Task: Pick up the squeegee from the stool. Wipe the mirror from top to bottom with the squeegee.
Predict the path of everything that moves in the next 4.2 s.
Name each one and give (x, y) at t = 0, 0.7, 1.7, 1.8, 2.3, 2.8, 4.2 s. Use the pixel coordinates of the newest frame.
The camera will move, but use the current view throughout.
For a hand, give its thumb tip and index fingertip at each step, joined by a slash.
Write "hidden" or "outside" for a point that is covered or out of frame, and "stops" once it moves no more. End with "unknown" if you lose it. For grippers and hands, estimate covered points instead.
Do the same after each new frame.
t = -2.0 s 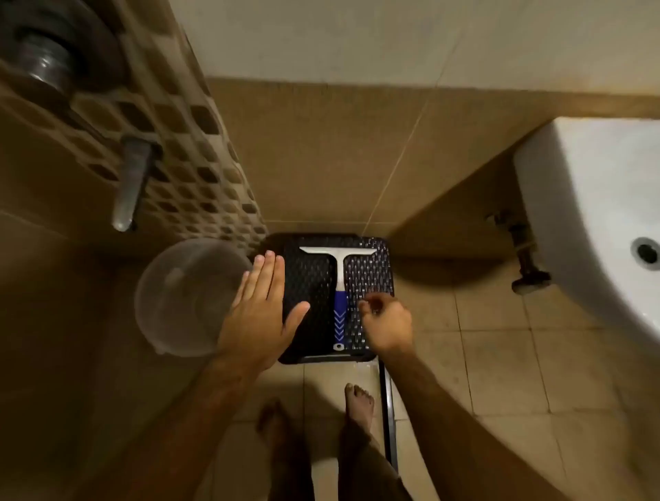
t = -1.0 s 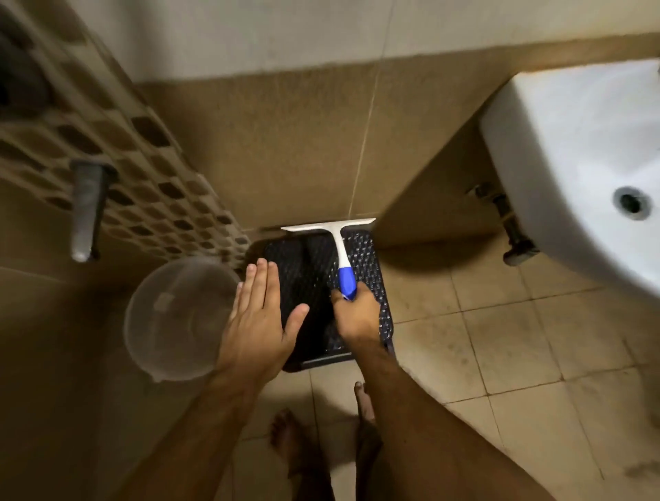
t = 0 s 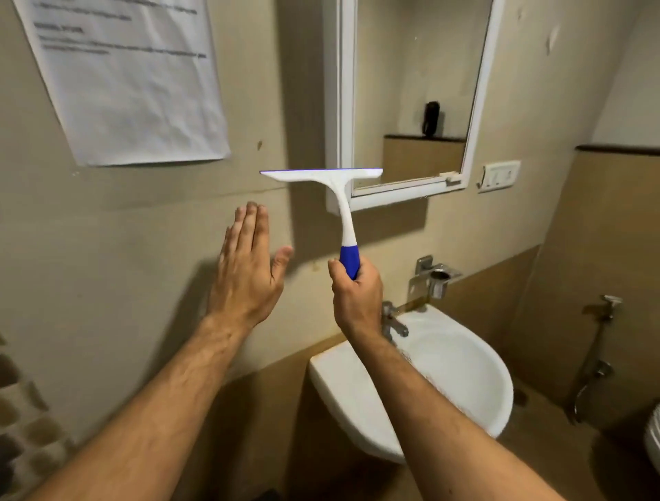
white squeegee with blue handle: (349, 243) (455, 9) outside outside outside outside outside
left hand: (285, 244)/(259, 206) outside outside outside outside outside outside
right hand: (332, 259)/(341, 275) (453, 13)/(431, 45) outside outside outside outside outside/(424, 22)

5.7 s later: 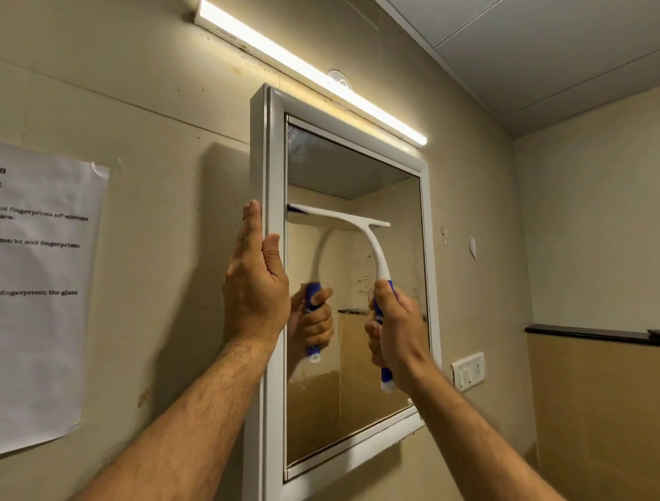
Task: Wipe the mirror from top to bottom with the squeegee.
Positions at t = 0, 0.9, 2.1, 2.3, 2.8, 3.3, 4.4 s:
white squeegee with blue handle: (384, 277) (382, 294) (371, 249) (375, 222) (373, 213) (376, 275) (384, 331)
left hand: (276, 236)/(253, 200) (274, 238)/(252, 201) (273, 240)/(253, 203) (272, 240)/(252, 204) (275, 243)/(253, 206) (274, 244)/(253, 209) (267, 248)/(252, 215)
right hand: (375, 272)/(369, 307) (376, 295)/(365, 321) (359, 248)/(350, 281) (369, 221)/(357, 246) (369, 212)/(358, 236) (350, 279)/(351, 310) (372, 333)/(366, 358)

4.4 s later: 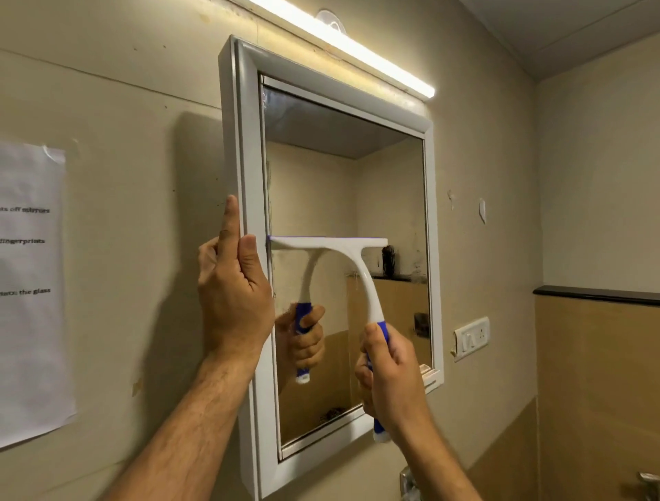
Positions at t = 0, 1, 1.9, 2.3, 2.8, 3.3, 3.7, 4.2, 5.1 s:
white squeegee with blue handle: (376, 318) (380, 350) (382, 332) (385, 366) (381, 388) (378, 379) (383, 361) (380, 380) (383, 467)
left hand: (246, 236)/(227, 199) (242, 269)/(244, 271) (230, 277)/(244, 286) (230, 279)/(246, 283) (228, 282)/(241, 288) (231, 289)/(245, 303) (230, 312)/(248, 329) (229, 314)/(247, 329) (228, 320)/(247, 334)
right hand: (363, 321)/(357, 346) (371, 358)/(361, 379) (369, 340)/(362, 359) (373, 368)/(367, 397) (368, 393)/(365, 420) (369, 383)/(364, 414) (375, 366)/(368, 395) (380, 381)/(366, 412) (386, 471)/outside

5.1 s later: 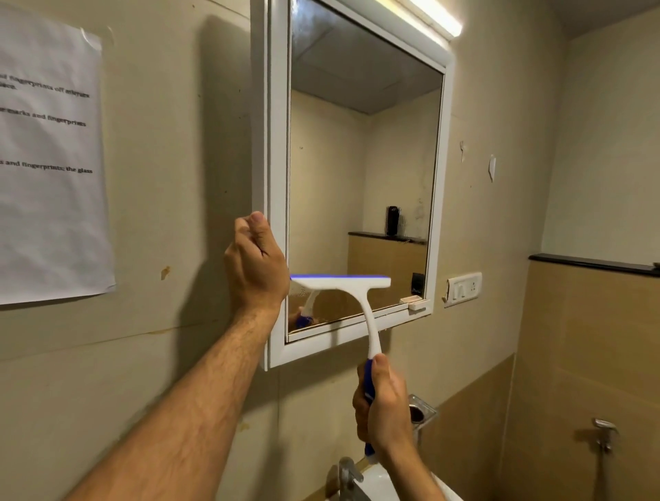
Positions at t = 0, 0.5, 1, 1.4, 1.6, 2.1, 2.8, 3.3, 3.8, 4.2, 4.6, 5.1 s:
white squeegee with blue handle: (374, 351) (375, 351) (377, 353) (382, 313) (379, 362) (384, 374) (380, 341) (379, 345) (378, 320) (380, 351) (378, 377) (376, 393)
right hand: (377, 351)/(359, 379) (379, 350)/(361, 379) (378, 355)/(363, 384) (383, 314)/(367, 343) (381, 363)/(366, 390) (383, 375)/(373, 407) (381, 343)/(367, 371) (381, 348)/(366, 377) (379, 321)/(364, 351) (381, 351)/(366, 380) (377, 378)/(367, 411) (375, 395)/(367, 427)

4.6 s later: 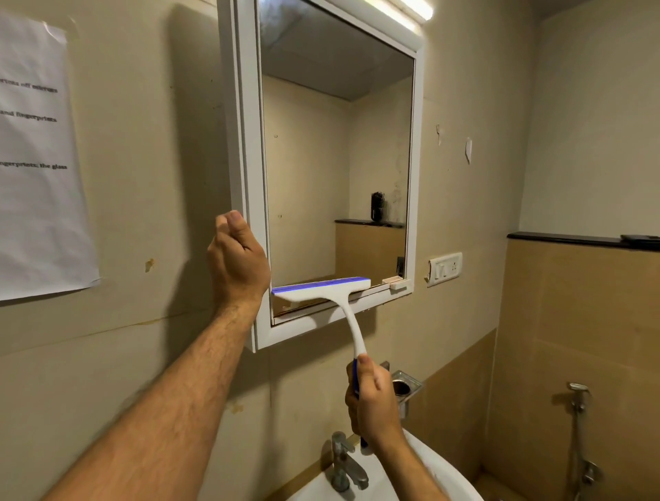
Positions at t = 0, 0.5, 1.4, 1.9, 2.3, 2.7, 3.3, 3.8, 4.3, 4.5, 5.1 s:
white squeegee with blue handle: (360, 351) (359, 366) (359, 304) (358, 233) (360, 77) (360, 88) (380, 99) (389, 95) (391, 101) (386, 101) (383, 152)
left hand: (227, 214)/(242, 232) (227, 214)/(241, 232) (223, 133)/(226, 153) (212, 89)/(220, 110) (216, 96)/(217, 107) (216, 96)/(217, 107) (236, 85)/(247, 129) (236, 89)/(245, 136) stops
right hand: (359, 352)/(351, 383) (358, 367)/(351, 397) (359, 305)/(348, 331) (356, 234)/(337, 258) (355, 87)/(334, 112) (356, 96)/(340, 117) (382, 99)/(362, 123) (392, 96)/(374, 121) (391, 102)/(375, 124) (388, 100)/(371, 126) (384, 153)/(365, 175)

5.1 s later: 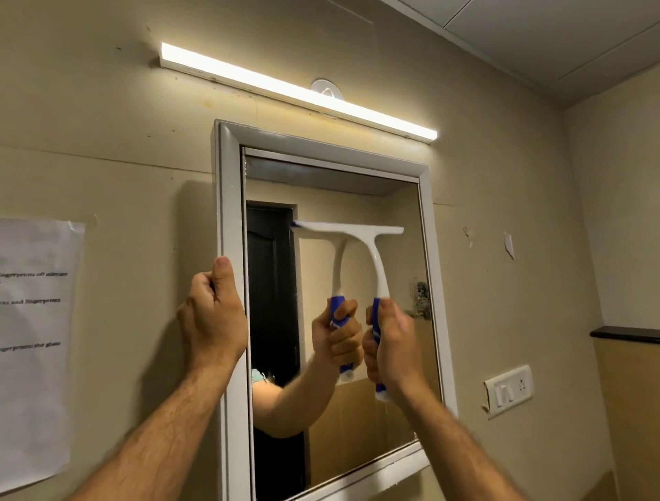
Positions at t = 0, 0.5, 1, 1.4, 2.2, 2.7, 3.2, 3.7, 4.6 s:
white squeegee with blue handle: (383, 294) (382, 331) (387, 340) (387, 314) (401, 393) (409, 425) (411, 450) (413, 435) (399, 448)
left hand: (214, 260)/(229, 292) (214, 260)/(226, 296) (213, 264)/(222, 298) (215, 303)/(226, 345) (217, 313)/(231, 349) (216, 317)/(229, 349) (217, 319)/(227, 359) (216, 337)/(223, 382) (204, 342)/(221, 335)
right hand: (384, 295)/(365, 321) (383, 333)/(364, 353) (388, 340)/(370, 362) (390, 317)/(370, 342) (401, 397)/(384, 427) (409, 429)/(392, 460) (414, 457)/(393, 489) (423, 437)/(398, 467) (408, 455)/(384, 482)

